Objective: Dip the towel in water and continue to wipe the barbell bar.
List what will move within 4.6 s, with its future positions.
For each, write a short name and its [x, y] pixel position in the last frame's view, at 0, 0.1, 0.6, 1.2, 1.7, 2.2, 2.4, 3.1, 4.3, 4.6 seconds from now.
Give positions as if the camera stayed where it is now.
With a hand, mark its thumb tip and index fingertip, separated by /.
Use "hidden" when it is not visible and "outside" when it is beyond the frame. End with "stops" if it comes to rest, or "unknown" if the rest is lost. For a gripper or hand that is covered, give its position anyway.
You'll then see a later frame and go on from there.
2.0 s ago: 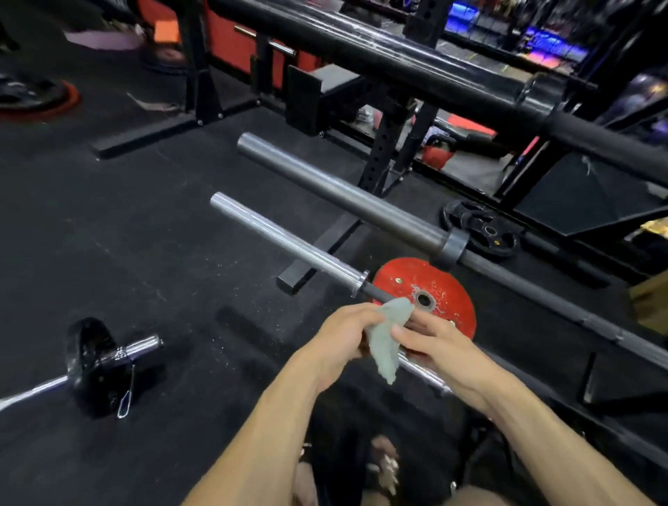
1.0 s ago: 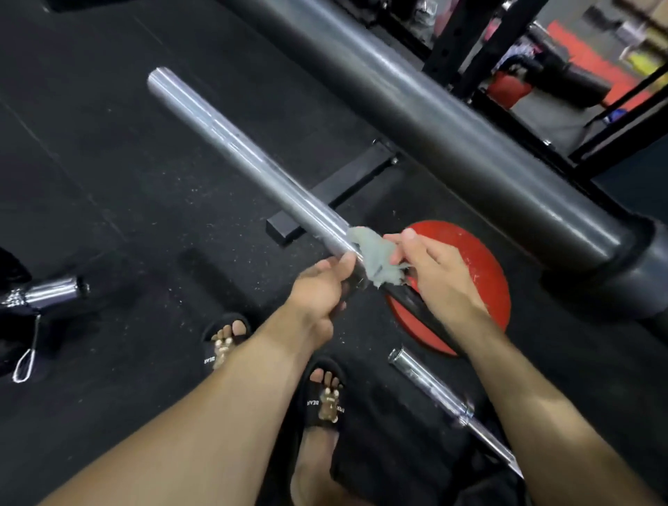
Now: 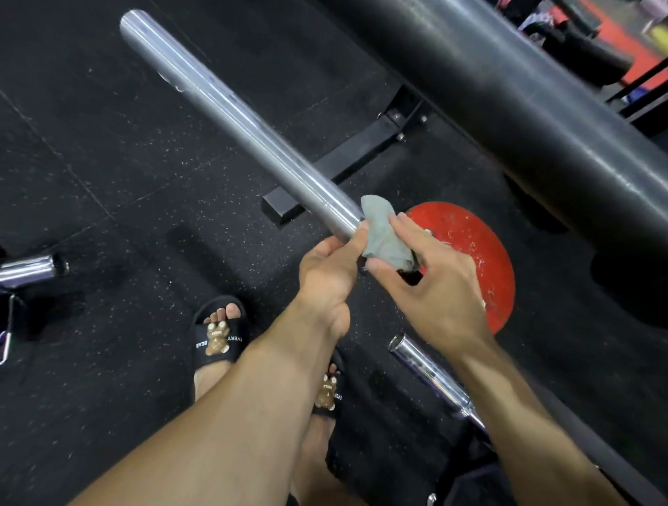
small pale green towel: [384, 236] [387, 232] [370, 243] [393, 220] [370, 246] [376, 238] [385, 221] [401, 220] [398, 224] [387, 228]
barbell with chrome sleeve and black shaft: [353, 225] [353, 224] [350, 219] [367, 242] [345, 214] [343, 216] [371, 242] [374, 244] [371, 247] [352, 224]
left hand: [372, 220]/[363, 239] [376, 220]/[368, 240] [360, 240]/[370, 243] [366, 219]/[358, 242] [367, 230]/[362, 239] [366, 226]/[358, 239] [369, 212]/[359, 237] [373, 216]/[379, 235] [380, 219]/[362, 244] [378, 208]/[362, 239]
right hand: [375, 262]/[388, 221] [382, 247]/[380, 224] [389, 264]/[378, 234] [407, 233]/[398, 255] [403, 254]/[385, 230] [401, 244]/[381, 246] [400, 219]/[411, 244] [405, 224]/[405, 258] [405, 222]/[388, 222] [387, 241]/[380, 233]

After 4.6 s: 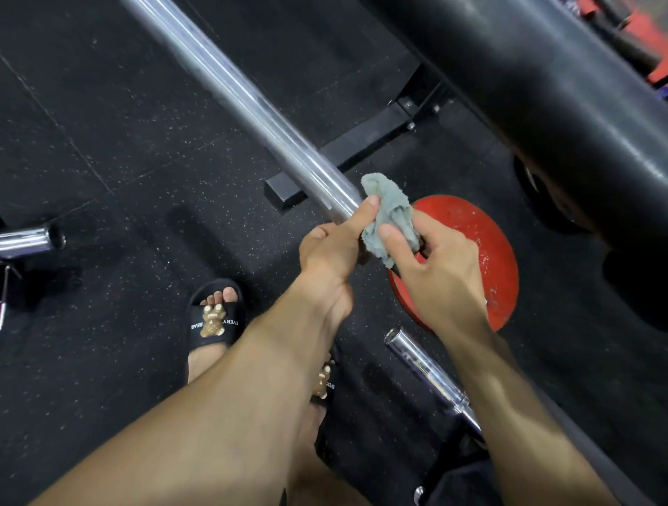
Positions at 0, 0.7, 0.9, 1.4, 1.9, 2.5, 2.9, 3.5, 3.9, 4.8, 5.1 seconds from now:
small pale green towel: [387, 215] [386, 218] [403, 205] [379, 218] [374, 218] [397, 208] [395, 208] [398, 206] [400, 197] [431, 211] [363, 224]
barbell with chrome sleeve and black shaft: [352, 210] [351, 208] [376, 234] [350, 206] [348, 206] [374, 236] [363, 228] [355, 211] [374, 232] stops
left hand: [380, 194]/[362, 227] [384, 195]/[357, 226] [385, 192]/[356, 225] [377, 200]/[350, 228] [380, 204]/[354, 225] [379, 203]/[358, 228] [378, 199]/[371, 227] [376, 213]/[373, 232] [390, 207]/[366, 227] [313, 168]/[311, 194] [362, 196]/[359, 207]
right hand: [387, 229]/[380, 220] [357, 258]/[376, 217] [397, 219]/[392, 232] [394, 236]/[382, 235] [376, 260]/[380, 224] [401, 213]/[410, 249] [396, 223]/[385, 218] [385, 236]/[387, 237] [399, 199]/[399, 224] [469, 193]/[428, 219] [413, 214]/[375, 220]

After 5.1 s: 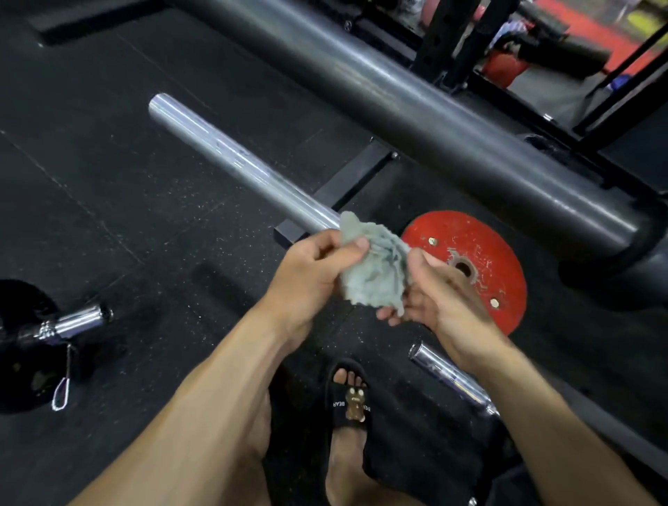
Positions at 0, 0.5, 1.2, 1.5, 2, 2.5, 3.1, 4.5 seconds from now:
small pale green towel: [373, 263] [352, 172] [331, 194] [365, 217] [365, 213] [384, 239] [334, 203] [361, 228]
barbell with chrome sleeve and black shaft: [330, 224] [387, 264] [386, 263] [387, 263] [387, 265] [386, 270] [388, 263] [385, 261]
left hand: [368, 242]/[366, 249] [362, 188]/[341, 187] [333, 199]/[326, 201] [363, 220]/[354, 221] [362, 215]/[353, 228] [381, 250]/[381, 242] [341, 218]/[341, 213] [354, 241]/[359, 227]
right hand: [410, 251]/[381, 257] [388, 268]/[403, 241] [383, 265]/[394, 247] [381, 273]/[396, 246] [373, 283]/[398, 246] [371, 287]/[402, 253] [384, 265]/[391, 251] [393, 258]/[393, 249]

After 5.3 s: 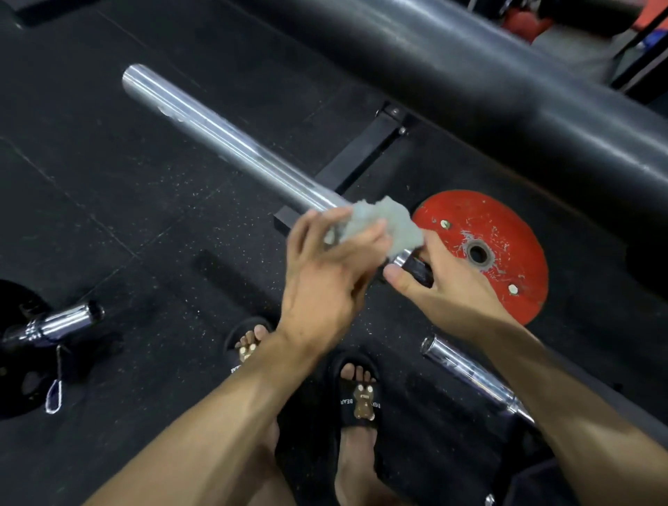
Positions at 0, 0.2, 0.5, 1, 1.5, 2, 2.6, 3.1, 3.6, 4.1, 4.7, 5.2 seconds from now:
small pale green towel: [380, 224] [375, 213] [386, 234] [358, 306] [382, 300] [377, 305] [377, 285] [339, 221] [316, 198] [367, 219] [344, 225] [363, 226]
left hand: [370, 256]/[382, 236] [374, 231]/[380, 224] [377, 259]/[383, 249] [337, 278]/[352, 279] [367, 271]/[373, 271] [361, 290]/[370, 293] [349, 261]/[357, 255] [361, 233]/[364, 244] [334, 215]/[338, 224] [369, 239]/[370, 237] [315, 207]/[327, 217] [344, 223]/[355, 195]
right hand: [387, 265]/[400, 235] [399, 252]/[401, 269] [379, 279]/[393, 260] [394, 264]/[403, 218] [396, 261]/[395, 233] [400, 252]/[399, 252] [395, 255]/[395, 230] [385, 257]/[391, 236] [389, 256]/[394, 240] stops

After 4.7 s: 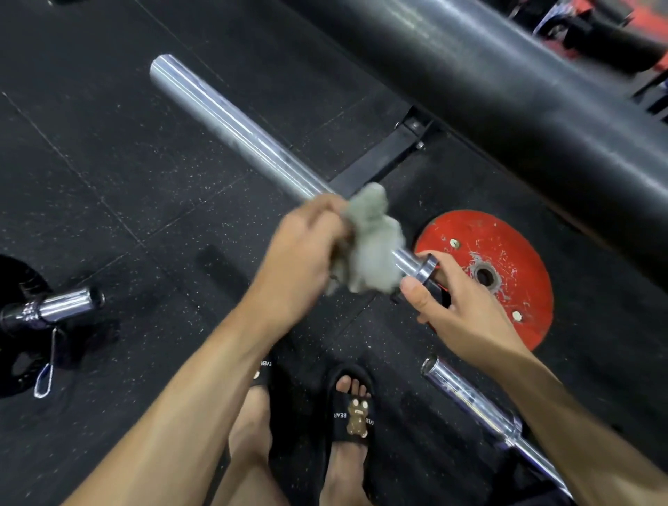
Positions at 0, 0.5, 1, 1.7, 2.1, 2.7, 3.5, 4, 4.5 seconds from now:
small pale green towel: [367, 242] [383, 243] [273, 159] [363, 222] [300, 169] [329, 189] [354, 210] [363, 212] [372, 214]
left hand: [340, 221]/[351, 232] [364, 238]/[378, 210] [327, 179]/[323, 157] [395, 272]/[417, 245] [345, 208]/[347, 185] [328, 183]/[330, 160] [347, 179]/[345, 174] [297, 143]/[294, 157] [362, 200]/[357, 208]
right hand: [408, 281]/[413, 258] [406, 281]/[413, 261] [412, 275]/[413, 263] [410, 271]/[411, 259] [416, 273]/[414, 264] [410, 275]/[412, 261] [399, 286]/[416, 253] [375, 312]/[421, 263] [378, 314]/[424, 272]

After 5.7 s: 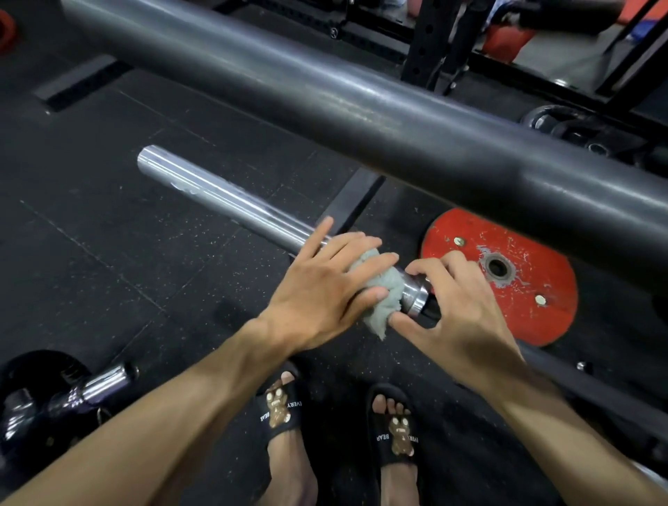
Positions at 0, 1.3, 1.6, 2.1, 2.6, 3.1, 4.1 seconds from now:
small pale green towel: [382, 292] [319, 242] [385, 285] [345, 258] [328, 246] [339, 249] [322, 246]
left hand: [386, 284]/[391, 253] [302, 217]/[297, 224] [370, 261]/[364, 253] [323, 227]/[317, 234] [309, 224]/[302, 224] [318, 229]/[313, 233] [307, 221]/[304, 220]
right hand: [393, 316]/[409, 277] [396, 304]/[413, 262] [399, 313]/[415, 263] [384, 331]/[417, 261] [390, 333]/[421, 256] [387, 329]/[418, 261] [413, 288]/[411, 258]

